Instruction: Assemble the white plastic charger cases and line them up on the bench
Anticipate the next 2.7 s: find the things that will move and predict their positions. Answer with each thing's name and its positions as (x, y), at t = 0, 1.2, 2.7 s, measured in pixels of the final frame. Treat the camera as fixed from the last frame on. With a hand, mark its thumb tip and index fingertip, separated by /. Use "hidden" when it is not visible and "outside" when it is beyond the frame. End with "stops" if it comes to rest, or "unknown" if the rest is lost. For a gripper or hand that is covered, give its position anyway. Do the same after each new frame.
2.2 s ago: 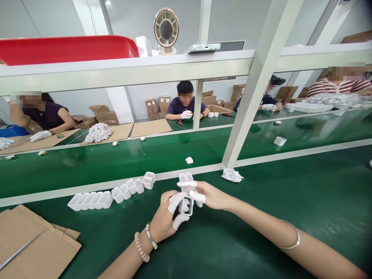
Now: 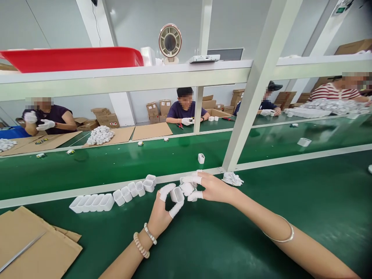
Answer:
hollow white charger shell: (177, 195) (175, 198) (180, 202)
left hand: (178, 201)/(174, 187) (180, 203)/(176, 189) (185, 212)/(180, 196)
right hand: (188, 198)/(182, 184) (189, 193)/(185, 191) (180, 210)/(173, 189)

